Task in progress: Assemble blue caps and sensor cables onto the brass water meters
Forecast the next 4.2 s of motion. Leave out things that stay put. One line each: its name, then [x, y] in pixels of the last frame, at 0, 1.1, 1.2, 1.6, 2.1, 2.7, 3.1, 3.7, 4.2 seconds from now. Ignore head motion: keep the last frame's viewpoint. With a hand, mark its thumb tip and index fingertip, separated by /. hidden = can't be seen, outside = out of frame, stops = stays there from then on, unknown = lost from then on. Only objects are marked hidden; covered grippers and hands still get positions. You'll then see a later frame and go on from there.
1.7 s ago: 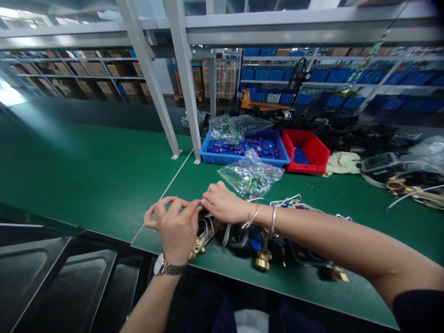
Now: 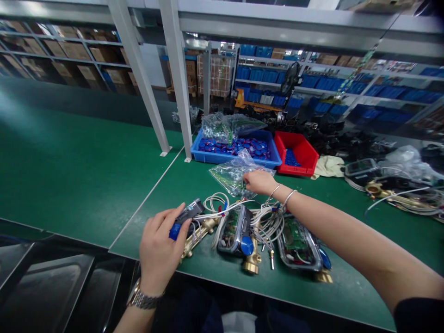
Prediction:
brass water meter with blue cap: [194, 225] [182, 244] [179, 244] [177, 231] [179, 229] [178, 229] [179, 230] [173, 232] [173, 232]
small plastic seal with green wire: [245, 184] [179, 219] [173, 218] [176, 202] [172, 207] [172, 209] [169, 204] [174, 212] [195, 201]
left hand: [188, 222]/[184, 205] [178, 225]/[185, 235] [173, 227]/[182, 236] [169, 232]/[162, 222] [183, 234]/[170, 218] [183, 234]/[171, 219] [185, 232]/[163, 218] [177, 223]/[176, 226] [177, 240]/[179, 244]
right hand: [247, 185]/[249, 182] [182, 227]/[180, 225] [178, 225]/[179, 226] [177, 197]/[177, 199] [173, 200]/[172, 203] [174, 203]/[172, 207] [168, 206]/[165, 203] [175, 208]/[170, 202] [195, 199]/[197, 199]

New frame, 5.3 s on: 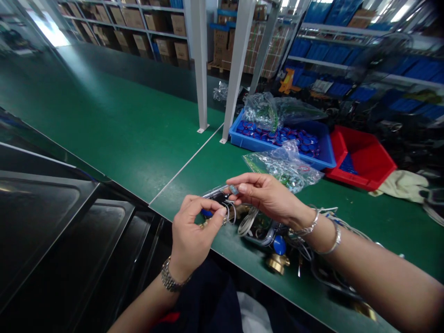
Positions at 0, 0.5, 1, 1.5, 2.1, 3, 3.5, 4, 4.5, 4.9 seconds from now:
small plastic seal with green wire: [233, 190] [229, 195] [228, 197] stops
right hand: [236, 188]/[228, 181] [233, 193]/[224, 189] [232, 196]/[222, 190] [231, 197]/[222, 191] [232, 194]/[223, 191] [230, 197]/[222, 192] [230, 195]/[223, 192] [229, 206]/[224, 194] [229, 208]/[224, 190] [227, 210]/[222, 195]

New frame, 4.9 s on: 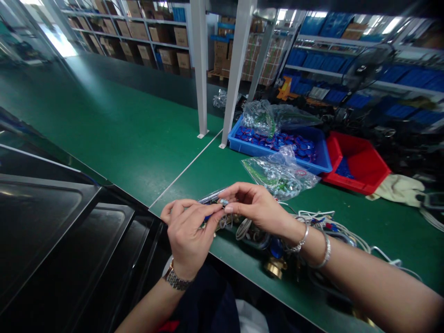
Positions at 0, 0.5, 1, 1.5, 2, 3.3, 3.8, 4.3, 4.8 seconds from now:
small plastic seal with green wire: [223, 203] [224, 204] [218, 208] [208, 209] hidden hidden hidden hidden hidden
left hand: [220, 211]/[221, 209] [217, 209]/[219, 196] [212, 211]/[216, 207] [205, 219]/[210, 216] [199, 205]/[206, 200] [203, 198]/[206, 199] [205, 199]/[210, 195] [207, 200]/[209, 200] [210, 203]/[209, 190]
right hand: [224, 212]/[220, 198] [221, 214]/[221, 191] [224, 216]/[226, 216] [213, 227]/[218, 223] [209, 202]/[217, 207] [208, 198]/[211, 198] [210, 195]/[217, 197] [213, 200]/[214, 197] [245, 182]/[249, 179]

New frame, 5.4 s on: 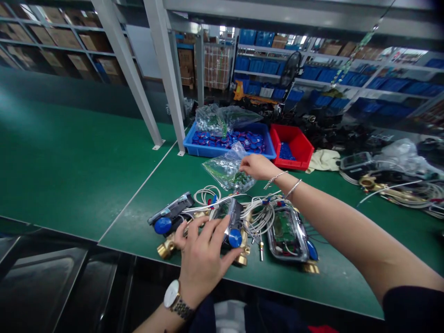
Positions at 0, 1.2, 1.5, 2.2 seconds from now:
brass water meter with blue cap: [230, 229] [216, 248] [212, 254] [219, 224]
small plastic seal with green wire: [241, 169] [224, 190] [217, 198] [220, 193]
left hand: [242, 247]/[231, 220] [205, 248]/[193, 261] [203, 238]/[202, 242] [218, 230]/[216, 212]

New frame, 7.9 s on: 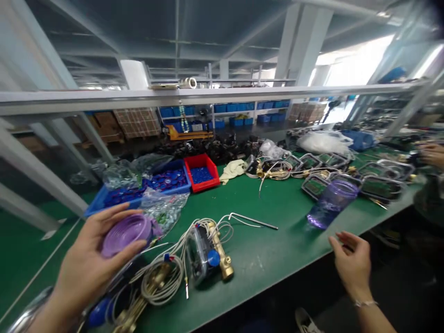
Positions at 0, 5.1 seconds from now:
translucent purple water bottle: [332, 203] [320, 208]
right hand: [327, 235]/[342, 233] [311, 199]/[328, 192]

